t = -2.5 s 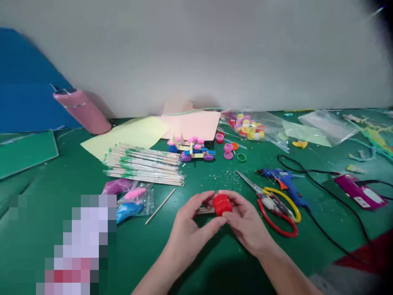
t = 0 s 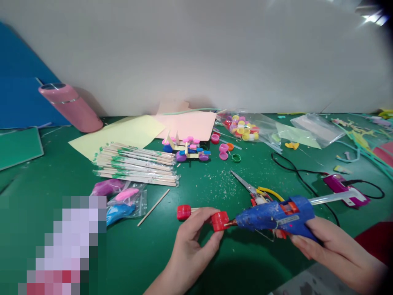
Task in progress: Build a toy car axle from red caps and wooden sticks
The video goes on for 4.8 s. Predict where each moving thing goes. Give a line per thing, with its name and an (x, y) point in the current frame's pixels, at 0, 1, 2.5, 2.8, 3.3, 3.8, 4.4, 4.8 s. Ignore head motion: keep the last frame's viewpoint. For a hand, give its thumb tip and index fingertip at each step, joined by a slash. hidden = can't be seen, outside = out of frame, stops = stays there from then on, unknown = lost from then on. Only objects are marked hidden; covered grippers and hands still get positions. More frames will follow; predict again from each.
red bottle-cap wheel: (220, 220) (221, 221) (220, 221) (221, 222) (224, 226) (236, 207) (229, 203) (226, 202)
blue hot glue gun: (282, 217) (281, 214) (283, 217) (280, 214) (284, 200) (281, 183) (283, 183) (280, 184)
wooden stick bundle with red cap end: (189, 211) (189, 211) (189, 211) (189, 211) (189, 211) (189, 211) (189, 211) (176, 213)
left hand: (220, 232)/(222, 216) (220, 231)/(222, 215) (219, 232)/(222, 215) (220, 233)/(223, 216) (223, 235)/(225, 220) (229, 213)/(233, 206) (226, 209)/(224, 205) (215, 216)/(213, 200)
right hand: (291, 236)/(282, 234) (290, 233)/(285, 237) (293, 236)/(288, 240) (288, 233)/(285, 241) (288, 221)/(298, 239) (266, 201)/(266, 201) (269, 196)/(272, 201) (268, 200)/(269, 203)

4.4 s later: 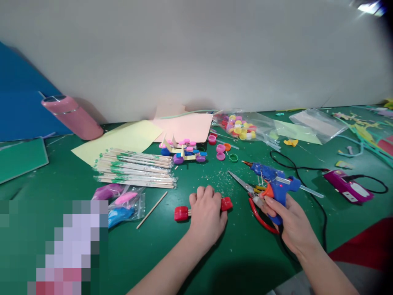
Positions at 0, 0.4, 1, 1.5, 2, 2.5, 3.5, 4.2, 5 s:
blue hot glue gun: (276, 182) (273, 183) (265, 195) (249, 210) (248, 215) (247, 214) (247, 215) (248, 212) (246, 214)
wooden stick bundle with red cap end: (187, 213) (173, 215) (202, 213) (196, 211) stops
left hand: (224, 210)/(221, 206) (212, 217)/(210, 201) (191, 215)/(197, 214) (193, 212)/(198, 210) (189, 210)/(194, 203) stops
right hand: (265, 195)/(268, 200) (263, 199)/(265, 202) (260, 210)/(256, 213) (248, 228)/(259, 249) (246, 234)/(248, 243) (245, 233)/(240, 234) (246, 235)/(241, 238) (247, 229)/(244, 235) (246, 234)/(242, 240)

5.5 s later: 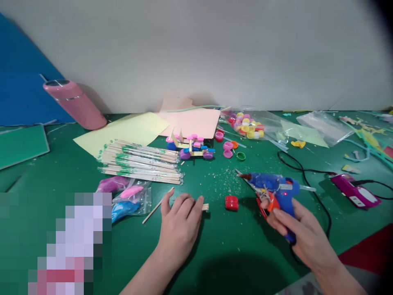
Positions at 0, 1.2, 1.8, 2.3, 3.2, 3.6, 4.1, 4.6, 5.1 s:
red bottle-cap wheel: (232, 203) (232, 202) (225, 195) (221, 198) (221, 202) (221, 202) (220, 204) (220, 206) (222, 207)
blue hot glue gun: (278, 188) (283, 173) stops
left hand: (199, 208)/(205, 200) (202, 207)/(206, 199) (202, 209)/(206, 207) (202, 211)/(207, 206) (202, 212)/(207, 208) (203, 211)/(209, 208) (204, 213)/(206, 210) stops
right hand: (275, 207)/(269, 202) (231, 210)/(229, 198) (228, 204)/(221, 190) (226, 207)/(218, 192) (226, 210)/(216, 197) (225, 211)/(216, 197) (223, 212)/(215, 197) (223, 213)/(215, 198) (222, 215)/(215, 197)

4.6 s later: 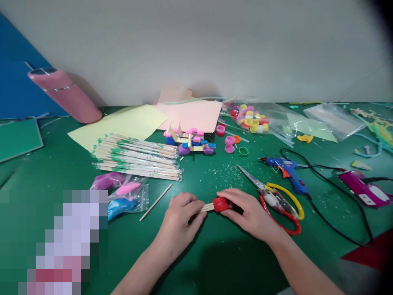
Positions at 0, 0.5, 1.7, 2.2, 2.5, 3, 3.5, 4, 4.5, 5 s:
wooden stick bundle with red cap end: (206, 208) (206, 210) (208, 209) (208, 209) (208, 209) (208, 209) (203, 211) (196, 213) (196, 213) (201, 214)
left hand: (203, 211)/(206, 211) (205, 212)/(208, 209) (207, 210)/(209, 211) (208, 210)/(209, 212) (208, 211)/(209, 213) (208, 210)/(209, 212) (208, 216)/(209, 203) (171, 188)/(181, 189) (173, 193)/(181, 190) (207, 221)/(210, 209)
right hand: (223, 211)/(215, 195) (223, 213)/(215, 195) (223, 212)/(216, 199) (223, 212)/(216, 200) (223, 213)/(216, 201) (223, 213)/(216, 201) (224, 216)/(216, 195) (227, 220)/(222, 192) (240, 200)/(232, 188) (223, 226)/(215, 198)

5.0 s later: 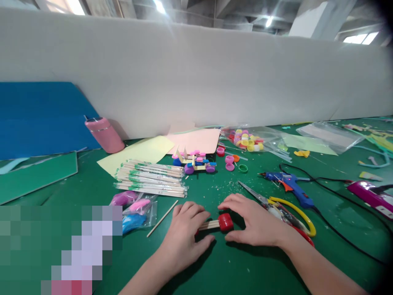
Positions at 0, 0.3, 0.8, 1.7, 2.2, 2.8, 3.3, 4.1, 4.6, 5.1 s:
wooden stick bundle with red cap end: (206, 226) (206, 225) (212, 224) stops
left hand: (212, 234)/(214, 221) (209, 228)/(213, 218) stops
right hand: (228, 240)/(218, 210) (228, 238)/(220, 213) (228, 230)/(223, 222) (227, 230)/(223, 221) stops

